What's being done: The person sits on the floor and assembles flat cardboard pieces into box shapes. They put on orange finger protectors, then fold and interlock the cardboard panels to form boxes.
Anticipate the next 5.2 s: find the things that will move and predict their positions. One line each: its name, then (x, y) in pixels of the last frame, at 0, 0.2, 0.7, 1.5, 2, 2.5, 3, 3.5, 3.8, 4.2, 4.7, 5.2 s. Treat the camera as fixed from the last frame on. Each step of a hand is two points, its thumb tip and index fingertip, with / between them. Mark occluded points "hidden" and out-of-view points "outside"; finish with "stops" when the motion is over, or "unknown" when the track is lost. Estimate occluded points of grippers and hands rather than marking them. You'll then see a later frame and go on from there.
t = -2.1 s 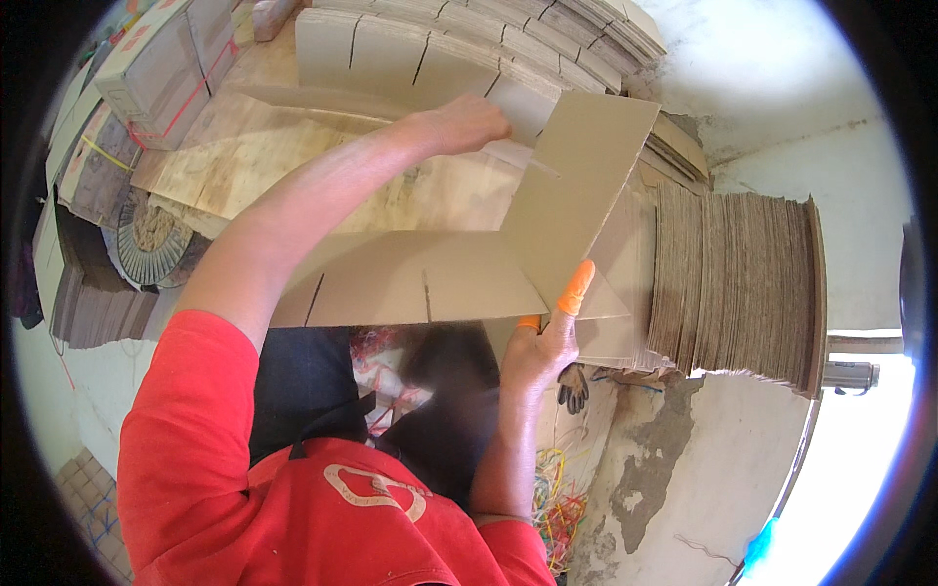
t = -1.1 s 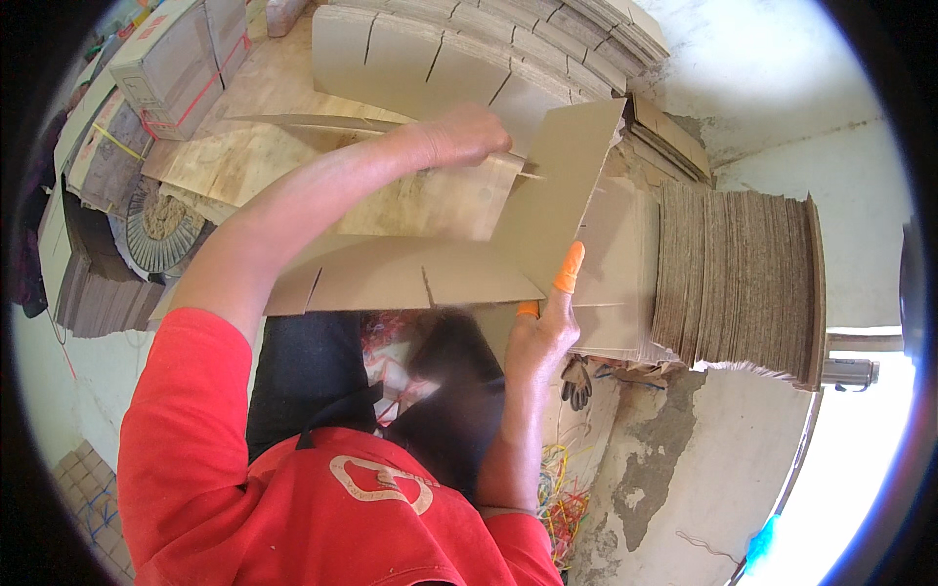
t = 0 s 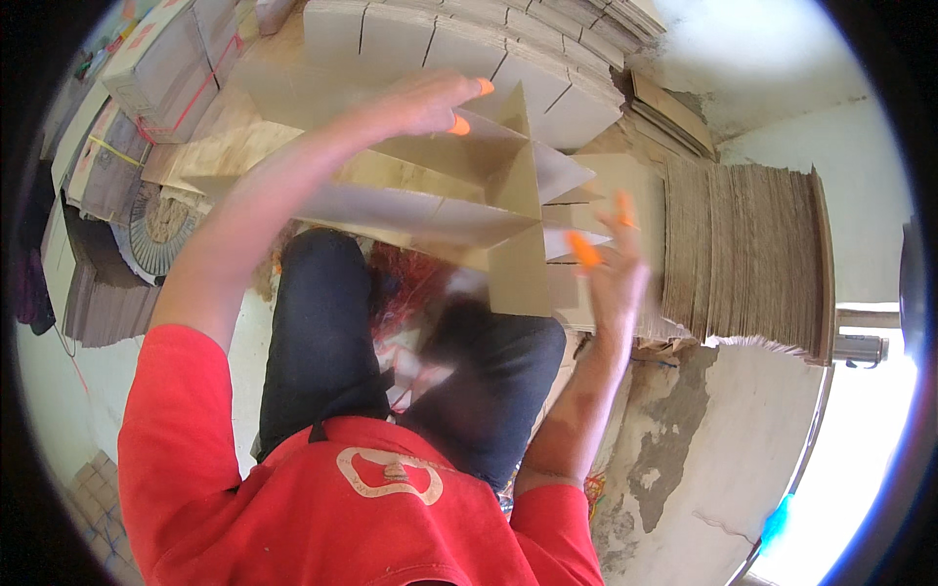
long slotted cardboard strip: (403, 214) (403, 214) (398, 200) (402, 204) (394, 206) (387, 192) (380, 196) (378, 199) (376, 199) (377, 201) (379, 198) (379, 191)
long slotted cardboard strip: (418, 125) (410, 105) stops
short two-slot cardboard panel: (608, 220) (608, 220) (610, 245) (622, 250) (625, 241) (627, 186) (512, 129) (502, 132) (496, 138) (503, 141) (483, 145) (471, 158)
left hand: (462, 120)/(485, 88) (427, 167)/(455, 119) (403, 182)/(402, 178) (410, 184)/(415, 174) (408, 183)/(413, 178) (415, 171)/(427, 156) (413, 171)/(414, 161) (413, 170)/(415, 161) (414, 169)/(415, 160) (416, 171)/(418, 162) (416, 171)/(418, 161) (417, 172)/(407, 164)
right hand: (586, 244)/(616, 209) (621, 293)/(660, 282) (629, 293)/(653, 295) (665, 289)/(674, 293) (676, 289)/(678, 296) (722, 260)/(746, 236) (618, 174)/(648, 135) (615, 178)/(645, 137) (607, 188)/(639, 145) (618, 197)/(652, 155) (587, 196)/(611, 150) (537, 199)/(550, 165)

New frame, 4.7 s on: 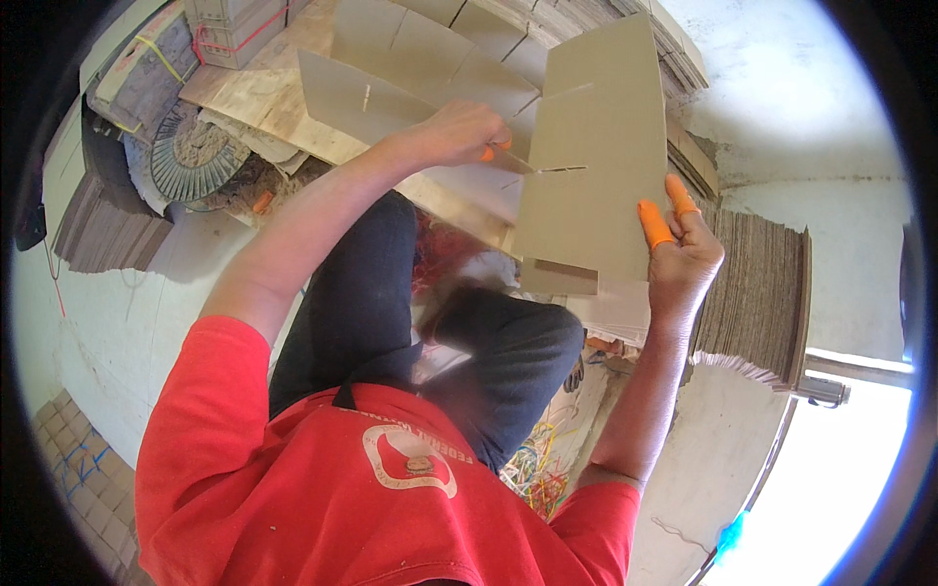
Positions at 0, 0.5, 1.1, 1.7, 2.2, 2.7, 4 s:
long slotted cardboard strip: (447, 170) (451, 164) (449, 178) (466, 184) (464, 179) (434, 163) (421, 163)
short two-slot cardboard panel: (595, 154) (556, 153) (526, 169) (484, 244) stops
short two-slot cardboard panel: (621, 308) (621, 308) (621, 308) (633, 260) (681, 254) (547, 115) (492, 101)
left hand: (487, 154)/(491, 146) (489, 156)/(483, 146) (490, 165)/(494, 159) (469, 167)/(479, 154) (462, 161)/(487, 131) (419, 133)/(426, 123) (426, 128)/(425, 121)
right hand: (649, 211)/(672, 181) (597, 203)/(612, 179) (528, 227)/(539, 202) (631, 304)/(655, 302) (703, 301)/(707, 303) (632, 172)/(669, 133) (576, 137)/(605, 93)

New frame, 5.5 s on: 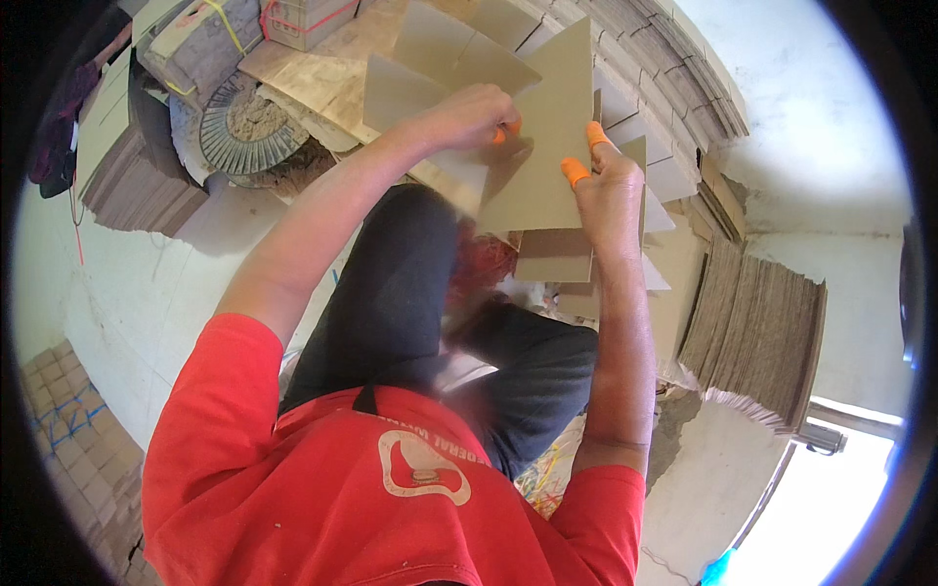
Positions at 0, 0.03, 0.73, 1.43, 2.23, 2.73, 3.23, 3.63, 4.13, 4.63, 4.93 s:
long slotted cardboard strip: (495, 158) (495, 159) (525, 171) (532, 180) (451, 151) (412, 131) (402, 128) (414, 103) (404, 106) (400, 106) (504, 137)
short two-slot cardboard panel: (545, 139) (545, 140) (477, 207) stops
short two-slot cardboard panel: (668, 286) (668, 286) (668, 286) (665, 282) (537, 73) (453, 55) (414, 62) (404, 87) (398, 88) (401, 90) (416, 99)
left hand: (497, 140)/(503, 133) (497, 137)/(501, 131) (487, 142)/(502, 130) (456, 127)/(478, 102) (422, 91)/(425, 77) (427, 92)/(431, 85) (429, 95)/(430, 89) (429, 91)/(434, 85) (428, 84)/(435, 78) stops
right hand: (570, 167)/(592, 135) (571, 166)/(592, 133) (600, 204)/(610, 200) (668, 330)/(682, 337) (626, 123)/(664, 82) (565, 75)/(594, 35) (550, 81)/(574, 36) (506, 91)/(514, 60) (488, 89)/(498, 73) (490, 76)/(496, 69) (443, 118)/(454, 113)

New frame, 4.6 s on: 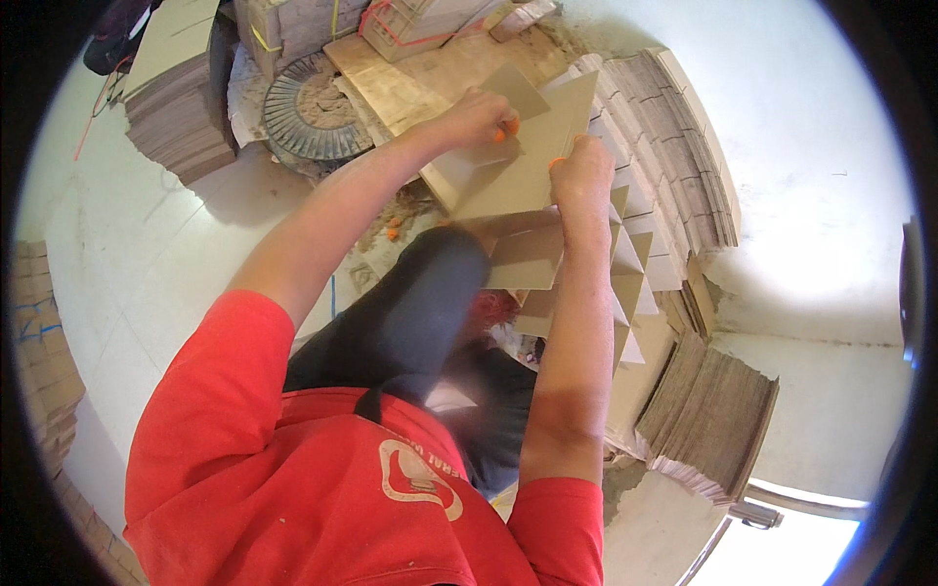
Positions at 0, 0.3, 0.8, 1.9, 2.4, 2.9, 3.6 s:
long slotted cardboard strip: (484, 155) (558, 212) (560, 218) (539, 221) (473, 82) (401, 106) (381, 124)
long slotted cardboard strip: (525, 97) (525, 97) (594, 199) (542, 209) (472, 77) (405, 100) (383, 118)
short two-slot cardboard panel: (627, 293) (627, 293) (660, 297) (614, 285) (623, 65) (500, 72) (478, 76)
short two-slot cardboard panel: (616, 249) (616, 249) (626, 257) (583, 248) (546, 65) (451, 89) (418, 102)
short two-slot cardboard panel: (531, 256) (531, 256) (567, 207) (528, 200) (441, 87) (374, 115) (356, 137)
short two-slot cardboard panel: (531, 158) (514, 160) (530, 164) (485, 146) (324, 132) (290, 152) (291, 184)
left hand: (498, 136)/(507, 131) (497, 140)/(510, 135) (498, 166)/(562, 158) (500, 180)/(509, 168) (394, 148)/(423, 107) (397, 159)/(398, 149) (437, 226)/(434, 219)
right hand: (564, 158)/(569, 153) (506, 175)/(515, 174) (563, 243)/(568, 231) (589, 284)/(603, 281) (626, 335)/(643, 325) (610, 400)/(633, 400) (620, 406)/(634, 412)

